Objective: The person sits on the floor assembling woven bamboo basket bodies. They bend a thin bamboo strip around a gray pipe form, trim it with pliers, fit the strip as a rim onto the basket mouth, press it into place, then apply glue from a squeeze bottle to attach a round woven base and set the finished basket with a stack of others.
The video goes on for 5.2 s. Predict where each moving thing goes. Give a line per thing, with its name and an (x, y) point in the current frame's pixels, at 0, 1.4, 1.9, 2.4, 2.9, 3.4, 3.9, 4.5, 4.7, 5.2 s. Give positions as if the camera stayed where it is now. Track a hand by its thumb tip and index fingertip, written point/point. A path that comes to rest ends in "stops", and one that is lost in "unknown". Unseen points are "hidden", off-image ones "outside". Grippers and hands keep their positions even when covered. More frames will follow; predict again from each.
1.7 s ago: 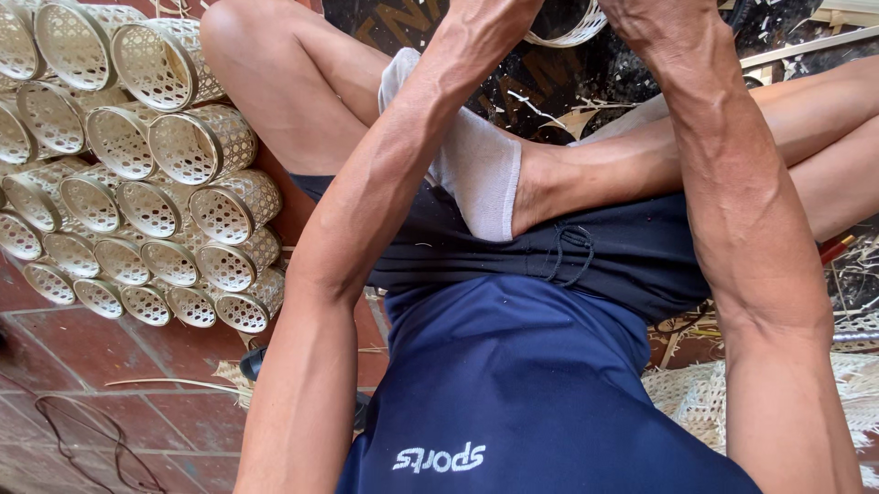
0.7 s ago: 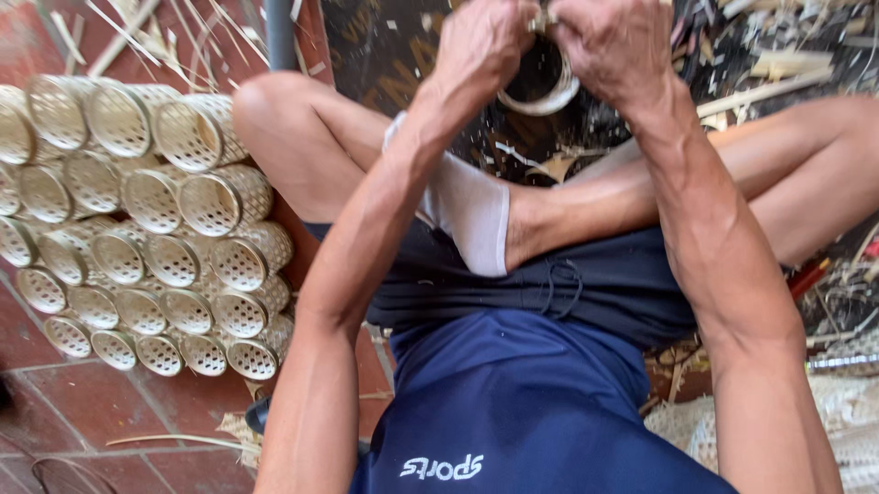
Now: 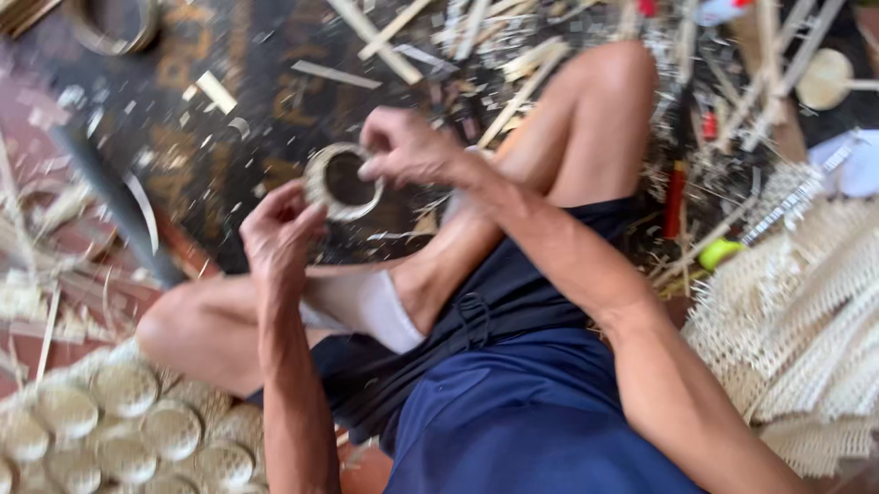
woven bamboo basket body: (343, 181) (341, 158) stops
gray plastic pipe: (117, 203) outside outside outside (245, 270) (407, 267) (408, 258) (389, 270) (392, 268) (404, 252)
thin bamboo rim strip: hidden hidden hidden outside (468, 158) (567, 220) (562, 221) (570, 261) (572, 257) (584, 237)
left hand: (318, 196)/(307, 188) (108, 209)/(84, 208) (60, 193)/(49, 188) (37, 179)/(55, 154) (355, 241)/(357, 189) (429, 248)/(468, 244) (431, 251)/(485, 256) (435, 270)/(483, 269) (437, 265)/(486, 267) (433, 259)/(484, 269)
right hand: (364, 166)/(371, 146) outside outside outside (444, 165)/(452, 158) (520, 225)/(530, 223) (523, 226)/(536, 235) (528, 265)/(535, 247) (531, 260)/(539, 248) (525, 240)/(538, 243)

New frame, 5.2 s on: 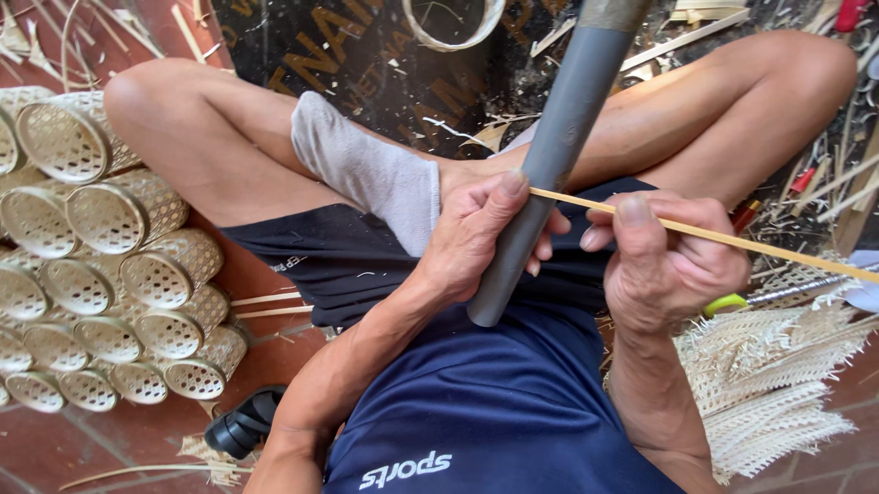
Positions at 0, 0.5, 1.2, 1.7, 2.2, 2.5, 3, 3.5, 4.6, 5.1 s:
gray plastic pipe: (560, 141) (497, 143) (499, 147) (498, 118) (466, 148) (507, 196) (472, 100) (487, 79) (535, 107) (575, 208)
thin bamboo rim strip: (700, 232) (701, 213) (682, 227) (688, 218) (604, 248) (537, 278) (312, 143) (549, 221) (487, 144) (523, 237)
left hand: (509, 175)/(548, 214) (453, 148)/(490, 196) (455, 147)/(498, 172) (462, 147)/(496, 167) (432, 184)/(503, 196) (424, 250)/(521, 278) (451, 181)/(438, 110) (444, 175)/(446, 108) (486, 191)/(450, 99) (494, 212)/(551, 230)
right hand: (636, 204)/(641, 214) (863, 221)/(811, 232) (852, 259)/(804, 244) (803, 244)/(786, 240) (713, 295)/(703, 277) (605, 96)/(581, 85) outside (657, 288)/(677, 263) (538, 187)/(544, 188) (544, 248)/(569, 175)

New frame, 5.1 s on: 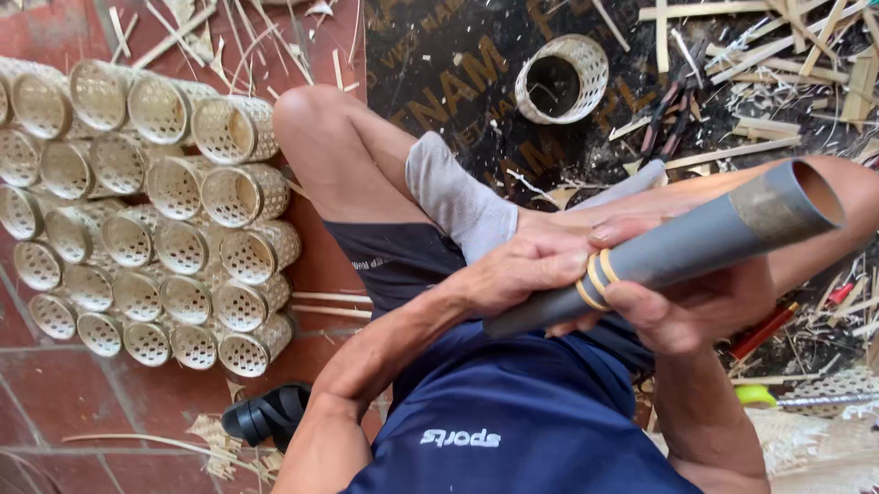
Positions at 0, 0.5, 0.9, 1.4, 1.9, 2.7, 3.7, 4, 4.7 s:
gray plastic pipe: (666, 254) (577, 186) (431, 23) (331, 31) stops
thin bamboo rim strip: (596, 280) (545, 263) (596, 151) (594, 162) (546, 171) (521, 128) (486, 73) (445, 140) (419, 186)
dark pliers with reddish handles: (673, 110) (673, 110) (673, 110) (673, 110) (673, 110) (673, 110) (673, 110) (673, 110) (603, 207)
left hand: (582, 252)/(620, 279) (524, 216)/(544, 173) (416, 81)/(402, 34) (488, 101)/(499, 86) (398, 75)/(405, 41) (481, 145)/(471, 111) (493, 46)/(502, 34) (404, 27)/(423, 5) (487, 219)/(491, 213)
right hand: (621, 288)/(645, 237) (579, 251)/(580, 209) (653, 168)/(631, 170) (683, 155)/(654, 157) (647, 168)/(619, 171) (574, 157)/(588, 146) (470, 116)/(469, 103) (524, 153)/(514, 143) (608, 254)/(612, 247)

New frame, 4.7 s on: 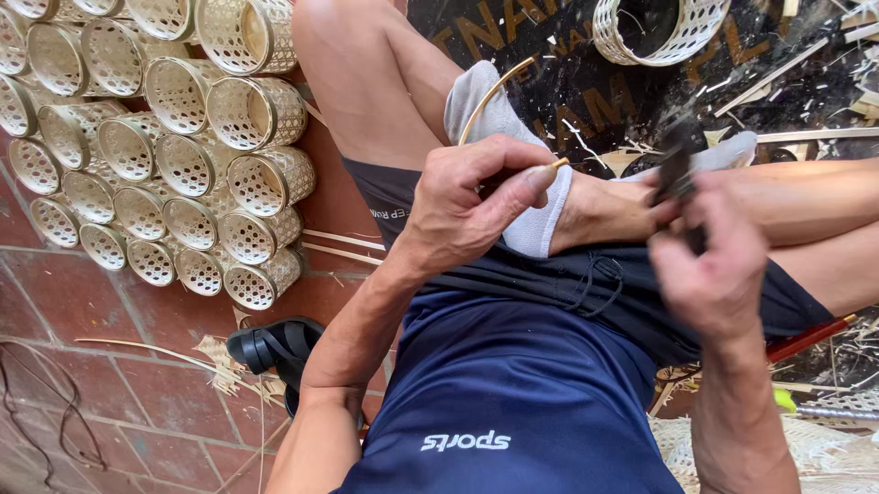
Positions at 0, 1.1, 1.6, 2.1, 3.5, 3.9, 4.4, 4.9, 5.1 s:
thin bamboo rim strip: (470, 123) (463, 122) (462, 122) (448, 150) (511, 104) (496, 106) (492, 100) (501, 109) (513, 110)
dark pliers with reddish handles: (679, 176) (585, 222) (624, 175) (606, 151) (607, 203) (613, 214) (615, 220) (610, 235) (611, 238)
left hand: (542, 175)/(548, 168) (524, 191)/(516, 193) (528, 191)/(491, 200) (544, 215)/(534, 193) (560, 173)/(563, 155) (567, 184)/(570, 170) (575, 196)/(568, 181) (578, 216)/(566, 200) (577, 230)/(566, 209)
right hand: (668, 231)/(678, 224) (601, 255)/(610, 255) (592, 223)/(594, 205) (563, 205)/(589, 214) (579, 231)/(614, 220) (583, 247)/(612, 226) (586, 249)/(615, 228) (590, 277)/(613, 259) (587, 270)/(597, 254)

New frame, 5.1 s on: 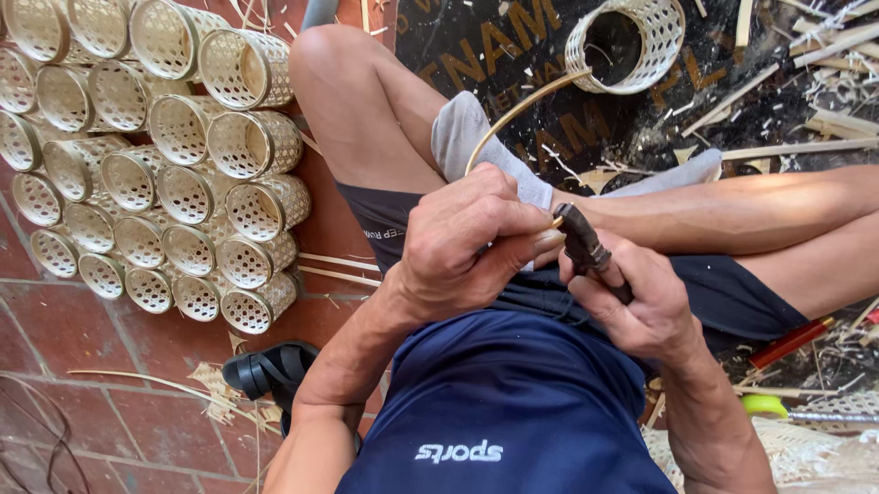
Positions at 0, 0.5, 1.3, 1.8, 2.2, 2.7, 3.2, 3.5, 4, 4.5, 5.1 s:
woven bamboo basket body: (625, 43) (625, 43) (625, 43) (616, 57) (622, 69) (622, 69) (626, 69) (625, 71) (623, 68) (619, 70) (613, 69)
thin bamboo rim strip: (486, 137) (517, 148) (661, 225) (695, 212) (735, 228) (687, 159) (643, 28) (639, 28) (639, 14) (639, 20) (628, 27)
dark pliers with reddish handles: (591, 251) (826, 56) (811, 105) stops
left hand: (553, 243)/(541, 224) (417, 143)/(431, 128) (551, 134)/(566, 129) (582, 24)/(563, 43) (567, 71)/(564, 40) (568, 179)/(579, 173) (570, 131)/(591, 112) (578, 130)/(592, 113) (591, 116)/(600, 101) (598, 106)/(601, 97) (585, 121)/(594, 108)
right hand: (570, 283)/(579, 267) (812, 96)/(829, 95) (841, 227)/(792, 211) outside/(835, 267) outside/(847, 243) (831, 203)/(793, 186) (650, 135)/(649, 118) (645, 133)/(644, 116) (645, 126)/(641, 109) (645, 126)/(638, 106) (631, 126)/(637, 112)

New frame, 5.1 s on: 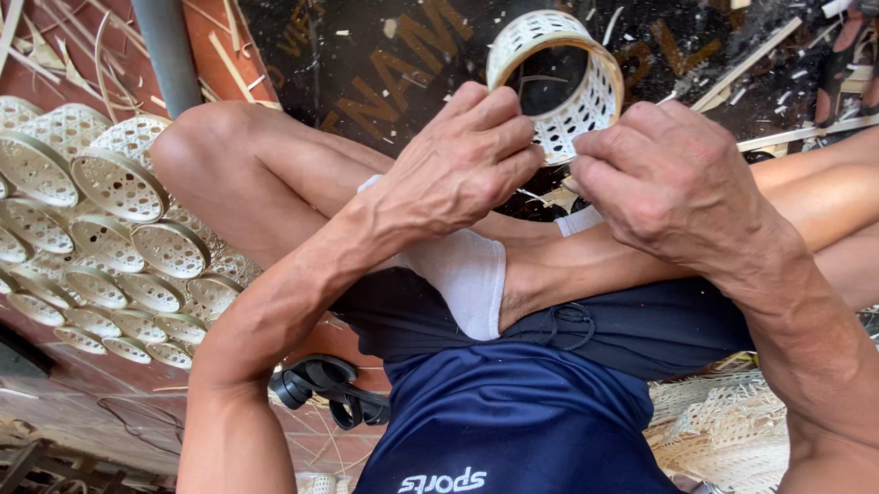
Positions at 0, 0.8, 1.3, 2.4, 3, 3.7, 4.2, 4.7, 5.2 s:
woven bamboo basket body: (555, 86) (601, 91) (567, 77) (553, 104) (548, 102) (545, 100) (545, 101) (546, 96) (558, 80)
thin bamboo rim strip: (560, 40) (627, 85) (560, 47) (550, 88) (550, 99) (548, 100) (547, 97) (546, 86) (557, 46)
left hand: (523, 181)/(533, 159) (531, 164)/(520, 151) (524, 182)/(505, 173) (497, 207)/(491, 191) (504, 206)/(500, 188) (509, 205)/(508, 178) (506, 185)/(516, 165) (511, 176)/(521, 156) (536, 178)/(548, 138)
right hand: (581, 179)/(586, 163) (582, 144)/(584, 153) (582, 152)/(583, 151) (581, 163)/(593, 171) (569, 165)/(576, 161) (569, 165)/(587, 170) (572, 162)/(591, 171) (564, 154)/(580, 149) (578, 159)/(577, 153)

